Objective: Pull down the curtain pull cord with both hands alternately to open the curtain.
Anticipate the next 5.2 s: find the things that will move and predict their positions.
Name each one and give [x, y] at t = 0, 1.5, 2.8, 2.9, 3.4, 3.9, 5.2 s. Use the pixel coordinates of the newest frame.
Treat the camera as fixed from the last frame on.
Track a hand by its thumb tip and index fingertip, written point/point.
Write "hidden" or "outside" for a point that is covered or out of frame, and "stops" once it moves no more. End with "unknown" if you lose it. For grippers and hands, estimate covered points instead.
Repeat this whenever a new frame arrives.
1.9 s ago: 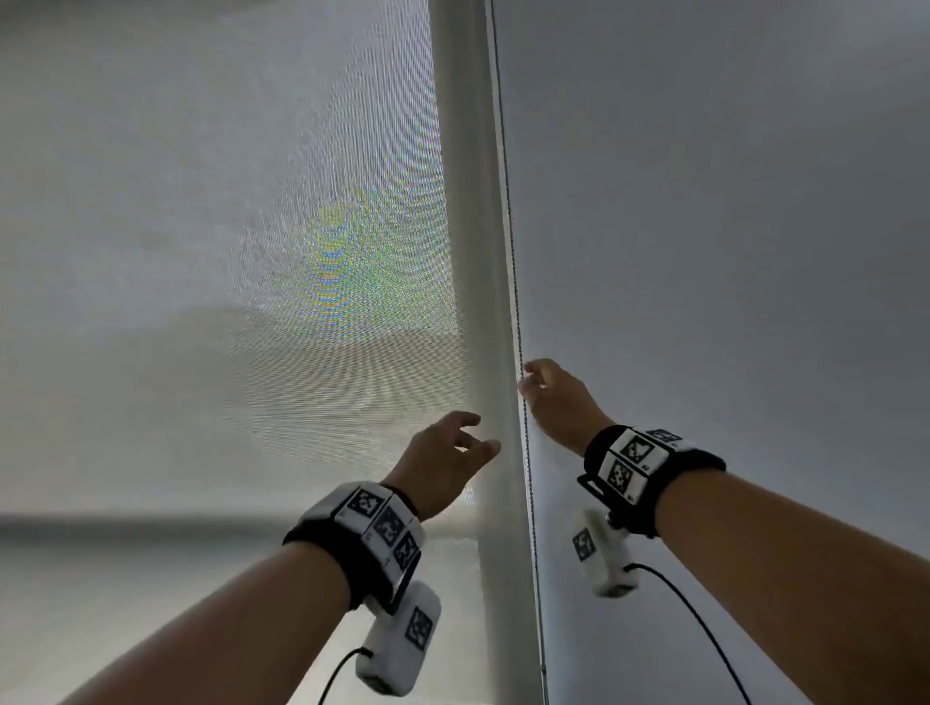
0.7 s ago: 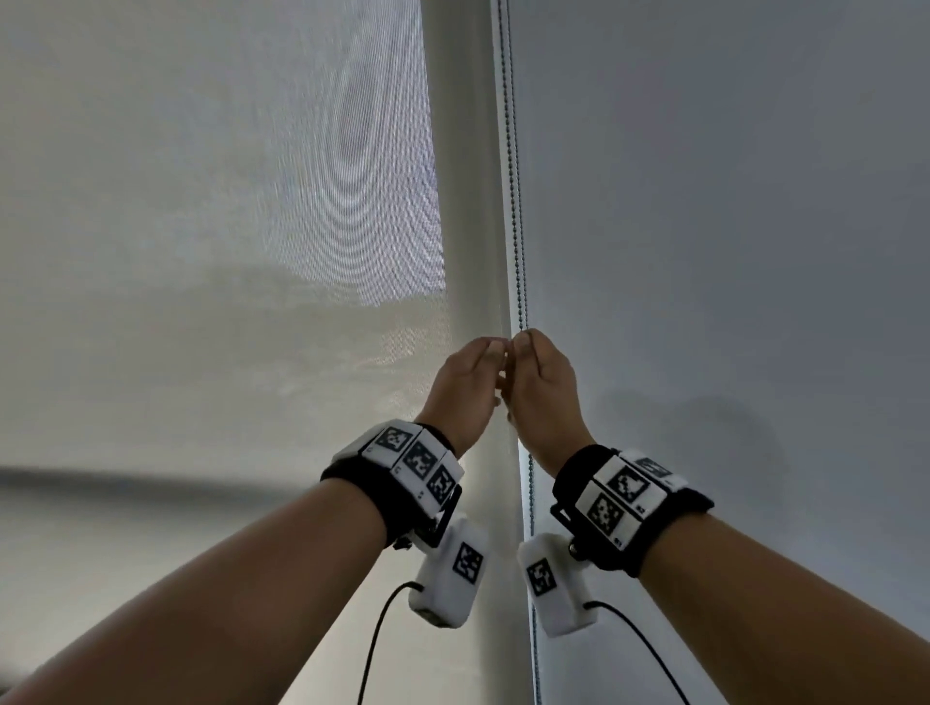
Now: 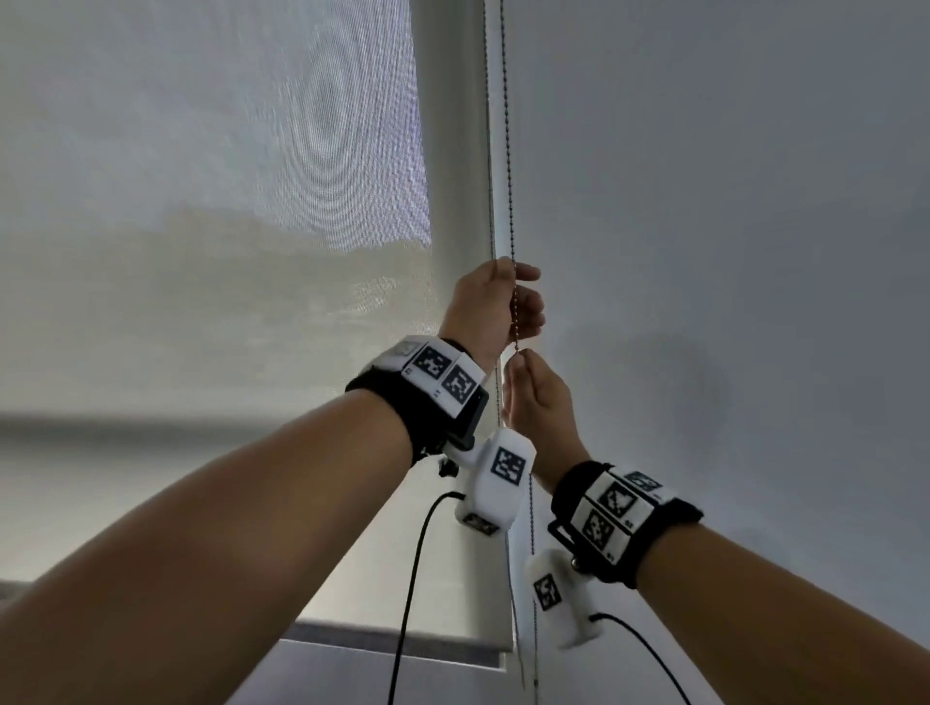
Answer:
beaded pull cord: [516, 334] [508, 266] [494, 357] [499, 353] [503, 382] [508, 384] [510, 346]
grey roller blind: [247, 320] [212, 271] [222, 244] [224, 234] [217, 199] [221, 176] [205, 37]
left hand: [505, 263]/[539, 280] [505, 393]/[523, 399] [503, 339]/[502, 359] [506, 353]/[506, 376] [520, 457]/[529, 466] [490, 282]/[538, 301] [531, 489]/[547, 497]
right hand: [510, 356]/[507, 390] [508, 212]/[507, 244] [520, 258]/[483, 274] [509, 215]/[473, 229] [499, 251]/[494, 294] [509, 378]/[517, 422] [503, 205]/[489, 260]

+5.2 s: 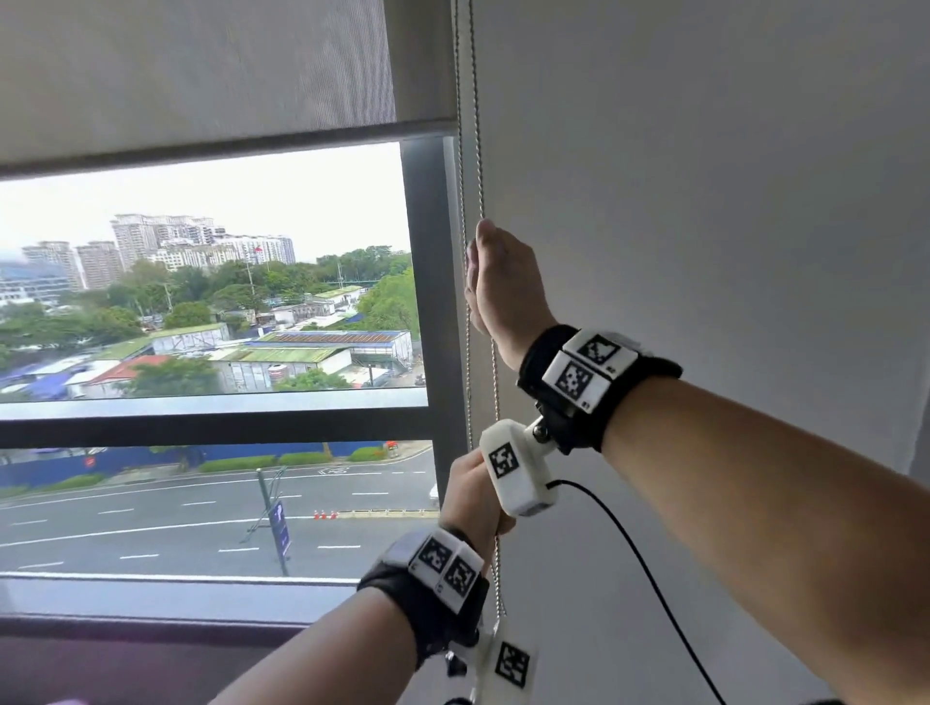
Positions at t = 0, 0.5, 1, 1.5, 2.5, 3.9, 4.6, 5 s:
beaded pull cord: [491, 342] [491, 337] [486, 344] [484, 374] [494, 386] [503, 354] [490, 344] [496, 354]
grey roller blind: [225, 76] [210, 25] hidden hidden hidden hidden hidden hidden
left hand: [513, 468]/[527, 474] [474, 370]/[502, 384] [485, 314]/[493, 354] [492, 420]/[498, 452] [477, 298]/[515, 315] [520, 497]/[526, 478] [486, 333]/[505, 359] [496, 403]/[519, 417]
right hand: [483, 219]/[472, 267] [490, 334]/[487, 376] [481, 429]/[484, 464] [490, 245]/[468, 253] [492, 393]/[496, 424] [498, 283]/[481, 318] [489, 415]/[490, 454] [510, 260]/[481, 268]

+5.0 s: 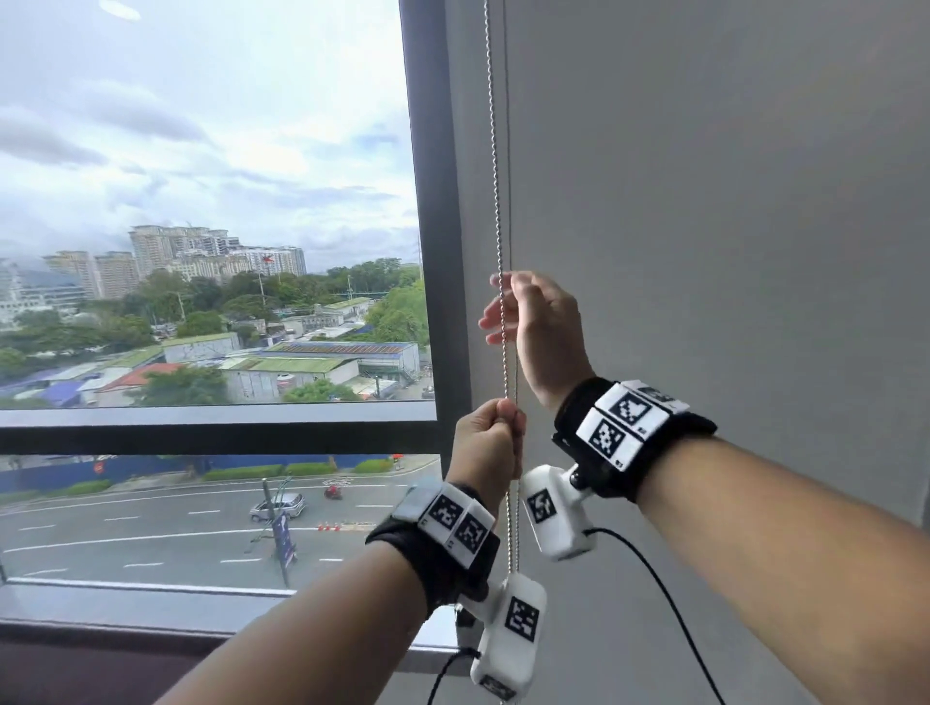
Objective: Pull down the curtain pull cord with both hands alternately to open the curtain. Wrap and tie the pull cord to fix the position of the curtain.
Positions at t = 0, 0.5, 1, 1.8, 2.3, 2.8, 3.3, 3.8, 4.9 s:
beaded pull cord: [506, 371] [513, 349] [502, 343] [492, 349] [476, 338] [482, 337] [472, 345] [475, 344] [477, 292]
left hand: [505, 419]/[528, 434] [517, 416]/[528, 424] [488, 315]/[518, 329] [479, 346]/[505, 342] [484, 352]/[491, 349] [486, 347]/[484, 331] [469, 345]/[484, 346] [476, 347]/[491, 359] [476, 312]/[476, 330]
right hand: [520, 279]/[492, 286] [507, 201]/[493, 239] [503, 349]/[484, 370] [519, 372]/[496, 389] [503, 336]/[510, 322] [474, 375]/[462, 391] [493, 403]/[498, 430] [518, 300]/[532, 319] [481, 292]/[474, 302]

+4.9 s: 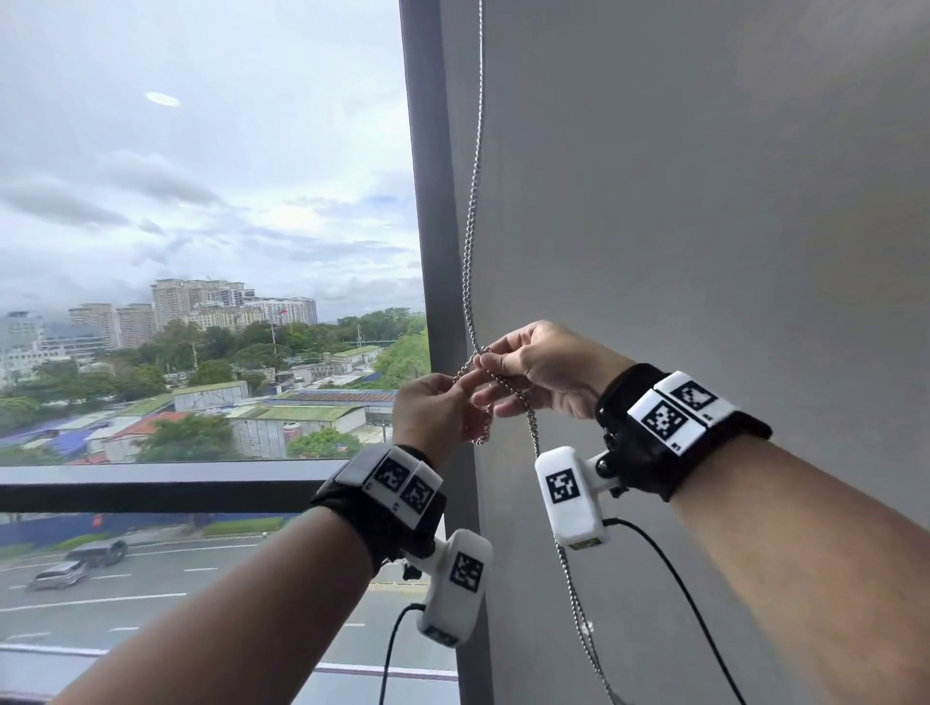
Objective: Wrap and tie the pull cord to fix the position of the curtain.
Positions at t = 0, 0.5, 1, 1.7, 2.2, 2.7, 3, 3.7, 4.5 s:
beaded pull cord: [477, 360] [487, 350] [484, 370] [490, 370] [518, 367] [534, 366] [528, 368] [515, 368] [488, 368]
left hand: [476, 379]/[477, 395] [477, 383]/[486, 394] [491, 390]/[515, 394] [456, 385]/[449, 356] [466, 453]/[457, 473] [440, 504]/[432, 516] [487, 470]/[485, 463] [489, 480]/[501, 475] [509, 506]/[522, 529]
right hand: [480, 362]/[474, 370] [490, 349]/[489, 355] [478, 363]/[478, 370] [489, 384]/[492, 382] [517, 390]/[531, 388] [538, 380]/[535, 380] [515, 386]/[523, 384] [510, 382]/[503, 376] [496, 374]/[498, 386]

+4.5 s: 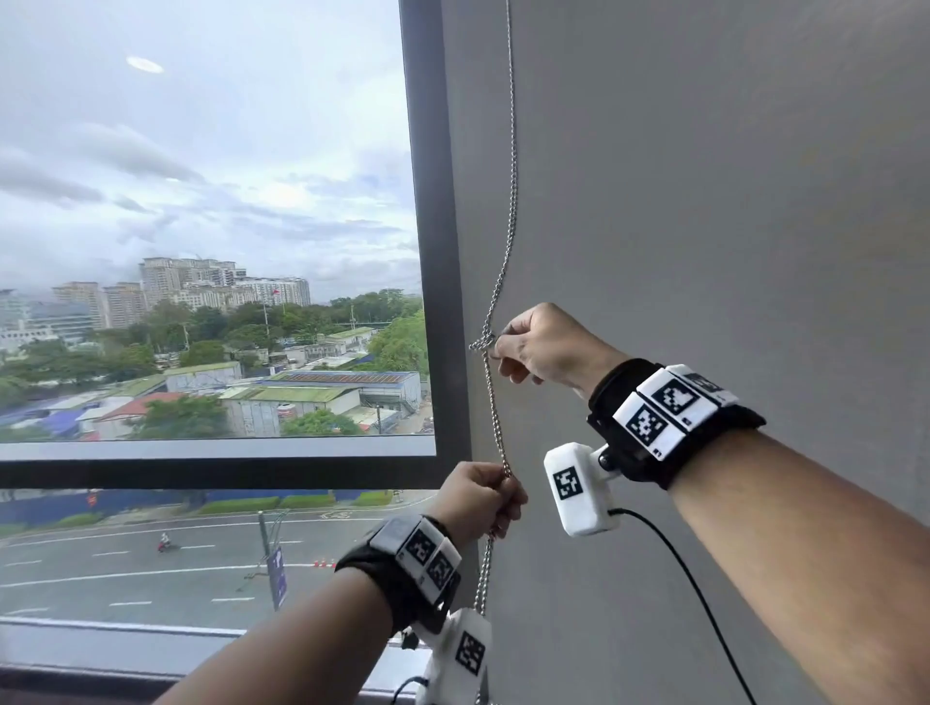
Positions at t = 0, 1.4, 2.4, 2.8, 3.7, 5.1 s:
beaded pull cord: [485, 343] [510, 371] [488, 354] [476, 338] [483, 347] [511, 365]
left hand: [505, 480]/[518, 503] [518, 538]/[520, 547] [497, 312]/[508, 314] [480, 321]/[491, 325] [496, 339]/[469, 335] [483, 489]/[473, 505]
right hand: [494, 349]/[496, 360] [504, 349]/[494, 363] [486, 348]/[479, 352] [507, 345]/[489, 362] [490, 335]/[486, 326] [522, 365]/[498, 379]

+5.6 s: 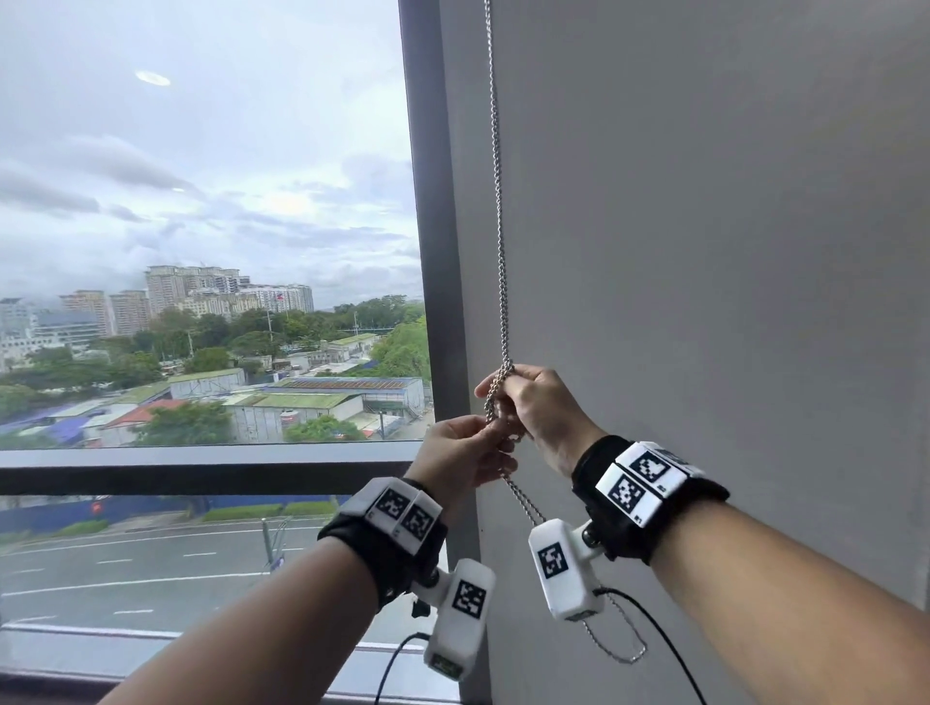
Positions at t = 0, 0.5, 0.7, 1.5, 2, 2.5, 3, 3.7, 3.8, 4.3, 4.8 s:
beaded pull cord: [501, 381] [500, 403] [502, 406] [500, 412] [517, 404] [482, 369] [479, 366] [483, 356] [478, 364] [490, 376] [515, 374]
left hand: [508, 424]/[511, 437] [496, 484]/[507, 506] [498, 522]/[508, 548] [504, 465]/[517, 472] [515, 513]/[518, 531] [496, 315]/[510, 321] [471, 345]/[492, 344] [502, 366]/[476, 345] [493, 364]/[470, 350] [459, 380]/[445, 361] [452, 455]/[430, 484]
right hand: [507, 383]/[480, 394] [493, 372]/[482, 403] [497, 371]/[484, 406] [493, 382]/[481, 408] [507, 370]/[500, 376] [482, 378]/[472, 388] [516, 368]/[512, 387] [485, 334]/[473, 339] [471, 347]/[465, 353] [509, 399]/[485, 384] [527, 389]/[512, 387]

